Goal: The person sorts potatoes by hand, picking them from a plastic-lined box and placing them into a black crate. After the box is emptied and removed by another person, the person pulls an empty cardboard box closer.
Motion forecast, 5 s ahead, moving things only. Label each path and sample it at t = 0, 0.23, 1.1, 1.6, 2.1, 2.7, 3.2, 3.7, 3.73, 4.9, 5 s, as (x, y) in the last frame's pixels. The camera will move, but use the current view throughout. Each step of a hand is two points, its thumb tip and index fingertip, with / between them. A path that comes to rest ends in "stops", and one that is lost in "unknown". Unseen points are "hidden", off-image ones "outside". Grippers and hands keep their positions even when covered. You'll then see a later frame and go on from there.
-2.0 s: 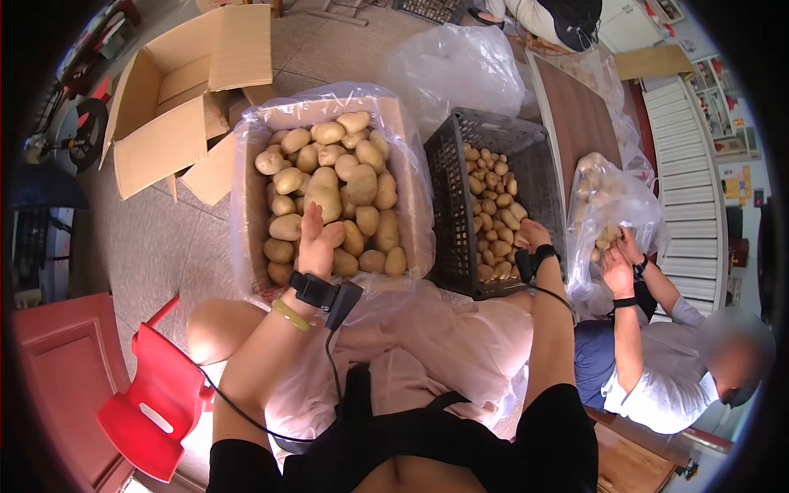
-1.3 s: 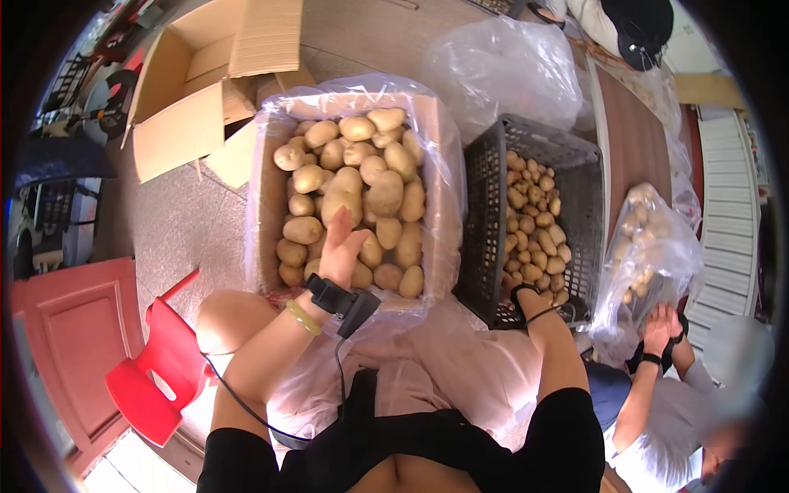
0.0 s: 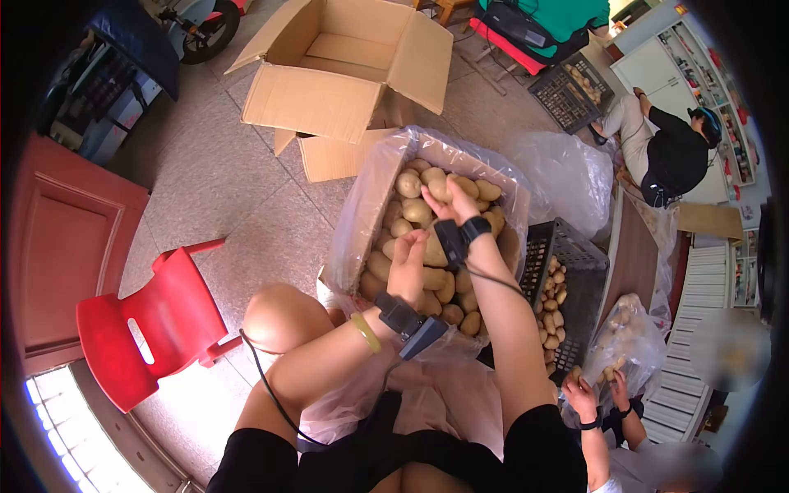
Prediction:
round pale potato: (438, 187) (426, 162) stops
oblong tan potato: hidden hidden hidden hidden (542, 299) (439, 233) (394, 211) stops
left hand: (418, 239)/(422, 234) (425, 238)/(426, 233) (470, 268)/(463, 262) unknown
right hand: (449, 177)/(436, 180) (442, 165)/(438, 165) (550, 353)/(554, 353) (545, 347)/(560, 348) (535, 306)/(550, 295) (440, 239)/(444, 226) (426, 231)/(418, 221) (578, 331)/(573, 328) (574, 334)/(570, 331) (546, 343)/(556, 339) (551, 335)/(557, 336)

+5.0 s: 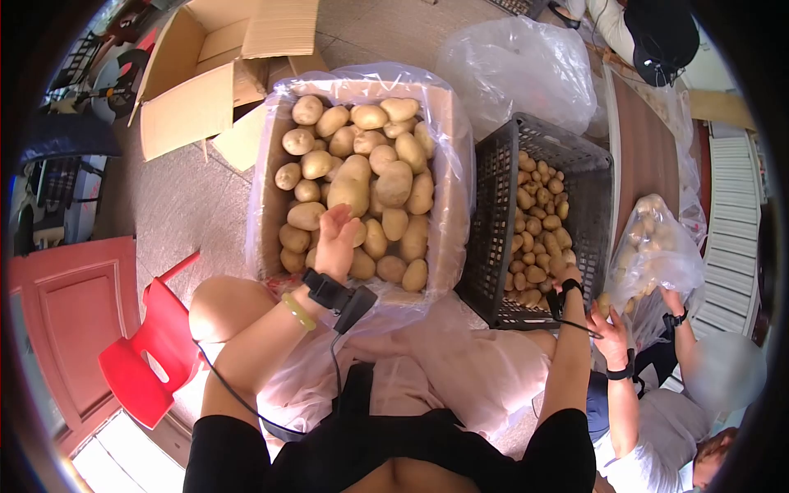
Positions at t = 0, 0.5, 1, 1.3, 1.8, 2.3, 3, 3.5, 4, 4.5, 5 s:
round tan potato: (558, 265) (379, 266) (417, 242) (402, 250) (405, 249) (405, 249) (405, 249) hidden hidden hidden hidden
oval tan potato: hidden hidden hidden hidden hidden hidden (476, 236) (385, 261) (413, 216) (419, 223) (419, 223)
left hand: (353, 220)/(346, 206) (358, 236)/(400, 250) (330, 243)/(354, 232) (324, 239)/(346, 230) (365, 243)/(371, 264) (382, 237)/(385, 254) (380, 241)/(400, 254) (366, 266)/(383, 245) (354, 259)/(370, 239) (372, 253)/(384, 239) (396, 260)/(405, 254)
right hand: (551, 264)/(563, 263) (372, 292)/(379, 250) (400, 240)/(419, 222) (401, 254)/(413, 225) (567, 254)/(569, 246) (561, 284)/(576, 280) (464, 261)/(493, 232) (384, 259)/(390, 239) (409, 239)/(423, 208) (425, 221)/(424, 209) (542, 236)/(551, 221)

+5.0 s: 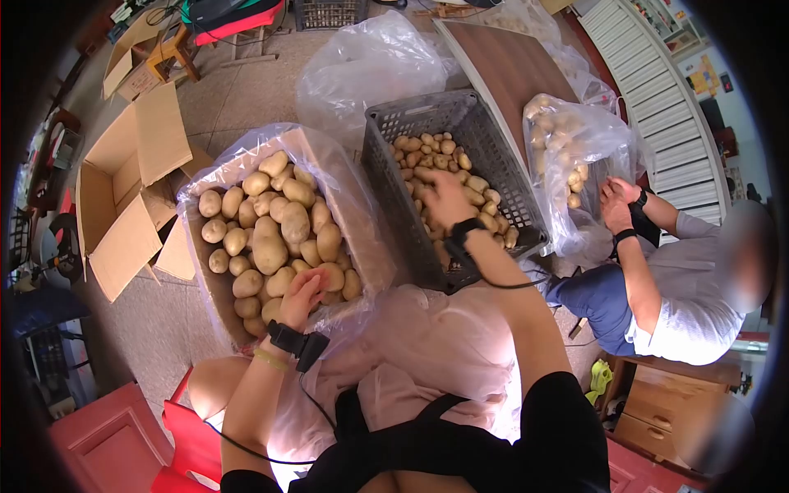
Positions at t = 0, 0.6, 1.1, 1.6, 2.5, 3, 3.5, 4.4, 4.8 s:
oval yellow potato: hidden hidden (371, 225) (302, 246) (293, 163) stops
large tan potato: hidden hidden hidden hidden hidden hidden hidden (293, 276) (252, 238)
left hand: (315, 277)/(323, 270) (317, 270)/(323, 263) (295, 266)/(326, 268) (264, 287)/(256, 261) (269, 282)/(264, 264) (284, 271)/(276, 256) (292, 259)/(284, 244) (257, 282)/(276, 269) (238, 298)/(231, 281)
right hand: (428, 190)/(429, 173) (478, 218)/(482, 211) (361, 252)/(357, 221) (274, 254)/(273, 248) (380, 159)/(375, 157) (480, 229)/(481, 224) (439, 222)/(447, 226) (307, 287)/(298, 259) (232, 243)/(242, 229)

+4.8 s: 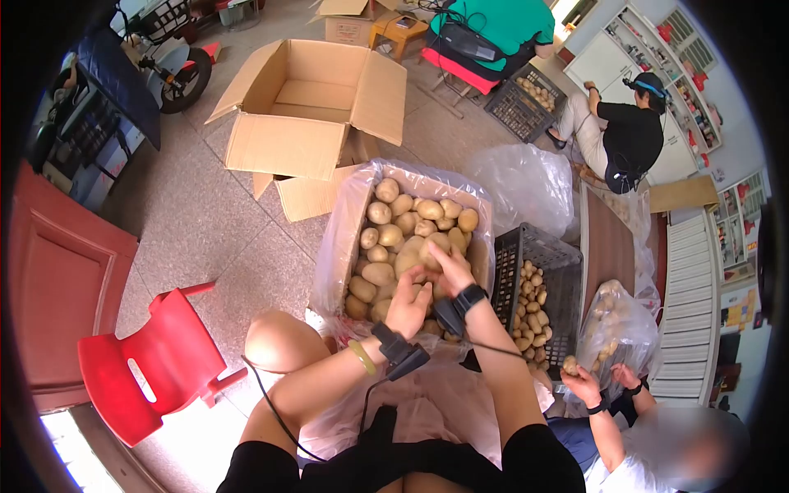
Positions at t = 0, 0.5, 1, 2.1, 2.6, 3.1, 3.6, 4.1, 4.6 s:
large tan potato: (434, 250) (409, 222) stops
oval pale potato: hidden hidden hidden hidden (528, 295) (457, 288) (421, 197) stops
left hand: (427, 287)/(421, 270) (426, 285)/(423, 271) (497, 330)/(506, 349) (465, 298)/(465, 296) (470, 296)/(476, 306) (446, 291)/(437, 277) (424, 276)/(419, 264) (429, 280)/(427, 268) (436, 291)/(430, 278)
right hand: (433, 244)/(435, 239) (428, 229)/(426, 219) (485, 336)/(471, 330) (493, 332)/(500, 333) (528, 301)/(539, 278) (458, 291)/(452, 278) (422, 201)/(428, 190) (460, 220)/(457, 212) (547, 325)/(545, 327)

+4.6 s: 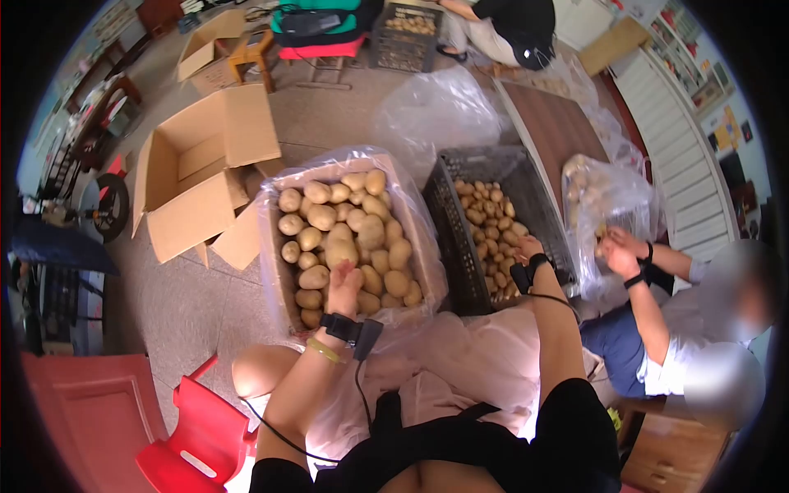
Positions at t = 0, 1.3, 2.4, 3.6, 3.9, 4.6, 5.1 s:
large oval yellow potato: hidden (428, 242) (350, 201) stops
long tan potato: hidden hidden hidden hidden hidden (493, 197) (379, 266)
left hand: (355, 270)/(349, 260) (389, 258)/(404, 265) (332, 269)/(335, 257) (377, 259)/(371, 252) (376, 257)/(368, 251) (380, 253)/(376, 247) (374, 261)/(387, 256)
right hand: (518, 237)/(516, 240) (432, 253)/(429, 221) (345, 209)/(344, 196) (525, 258)/(534, 253) (515, 242)/(525, 229) (495, 203)/(497, 196) (398, 274)/(388, 253)

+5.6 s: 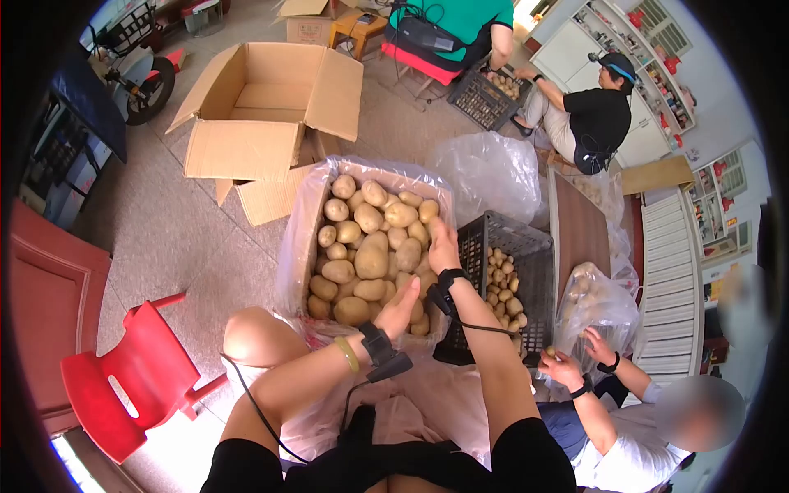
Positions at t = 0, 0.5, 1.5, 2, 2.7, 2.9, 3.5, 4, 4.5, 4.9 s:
medium yellow potato: hidden hidden hidden (501, 313) (399, 293) (376, 281) (324, 257) (320, 257) (326, 254) (326, 254)
right hand: (431, 238)/(439, 223) (429, 237)/(427, 223) (506, 329)/(508, 322) (497, 327)/(502, 316) (423, 312)/(426, 284) (379, 286)/(383, 269) (318, 261)/(333, 246) (308, 270)/(330, 251) (322, 272)/(326, 250) (531, 294)/(530, 289)

